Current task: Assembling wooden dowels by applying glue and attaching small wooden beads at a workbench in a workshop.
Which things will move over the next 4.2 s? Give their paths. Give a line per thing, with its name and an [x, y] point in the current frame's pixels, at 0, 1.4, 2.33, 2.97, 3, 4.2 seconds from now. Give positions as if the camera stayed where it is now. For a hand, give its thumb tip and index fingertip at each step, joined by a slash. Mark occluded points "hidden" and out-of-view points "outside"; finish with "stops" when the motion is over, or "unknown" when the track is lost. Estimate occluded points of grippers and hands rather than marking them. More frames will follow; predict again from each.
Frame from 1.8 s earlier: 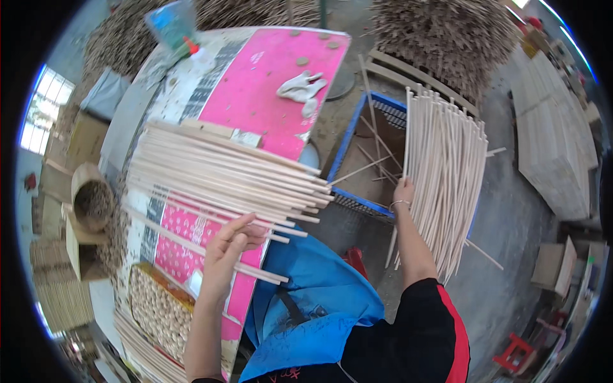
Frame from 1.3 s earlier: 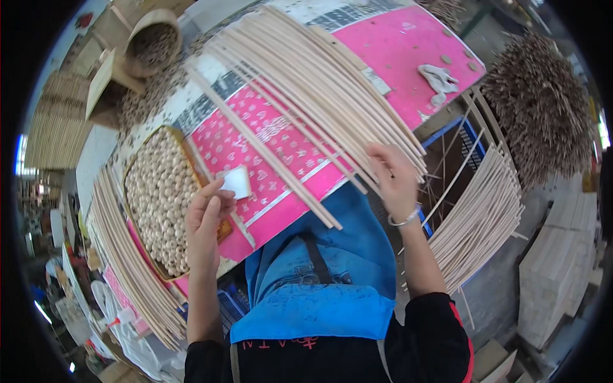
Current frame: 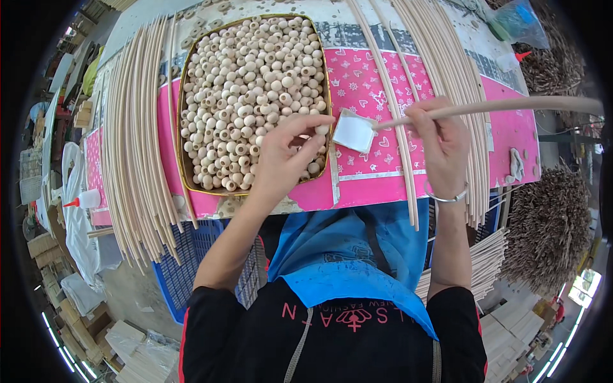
long wooden dowel: [488, 105] [492, 128] [486, 165] [444, 202] [445, 203] hidden
long wooden dowel: [406, 69] [406, 69] [406, 69] [406, 69] [406, 69] [434, 102]
small round wooden bead: [323, 128] [361, 128] [359, 126] [368, 73] [382, 75] hidden
left hand: [320, 137]/[329, 122] [361, 136]/[364, 119] [371, 136]/[374, 112] [368, 62]/[383, 58] [381, 58]/[397, 58] [285, 115]/[290, 96]
right hand: [413, 113]/[413, 112] [469, 119]/[447, 117] [452, 147]/[434, 140] [447, 236]/[452, 228] [443, 236]/[447, 230] [425, 171]/[431, 167]

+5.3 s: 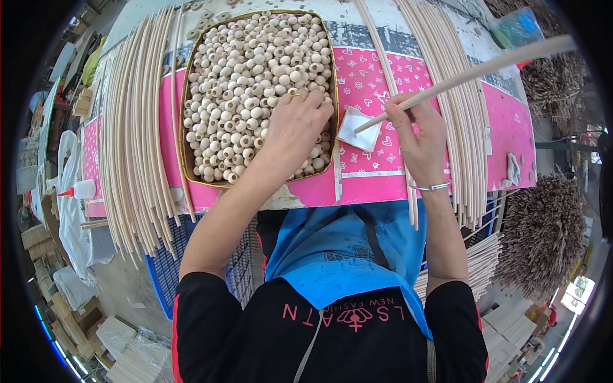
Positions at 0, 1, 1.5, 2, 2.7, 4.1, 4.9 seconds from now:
long wooden dowel: [465, 76] [500, 141] [495, 144] [498, 151] [447, 175] [468, 232] hidden
small round wooden bead: hidden [353, 121] [367, 130] [370, 139] [325, 97] [502, 204] hidden
left hand: [317, 121]/[321, 114] [359, 125]/[357, 104] [370, 137]/[366, 106] [365, 141]/[371, 126] [342, 100]/[343, 86] [395, 150]/[393, 135] [366, 156]/[373, 143]
right hand: [391, 106]/[393, 106] [485, 134]/[469, 127] [480, 142]/[463, 133] [482, 148]/[465, 141] [450, 210]/[454, 199] [429, 229]/[450, 241] [491, 232]/[497, 229]

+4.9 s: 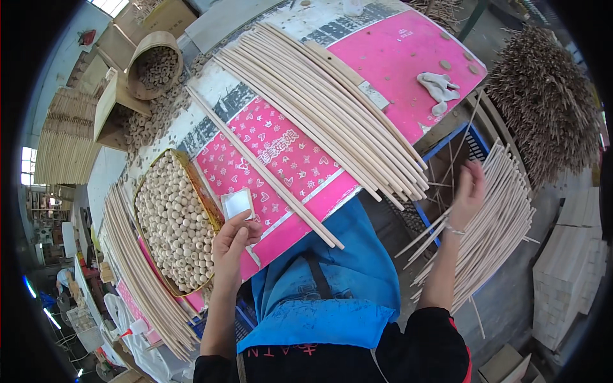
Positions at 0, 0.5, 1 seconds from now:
left hand: [244, 229]/[249, 212] [192, 241]/[192, 223] [193, 216]/[188, 203]
right hand: [465, 172]/[472, 162] [352, 195]/[351, 171] [362, 174]/[362, 178]

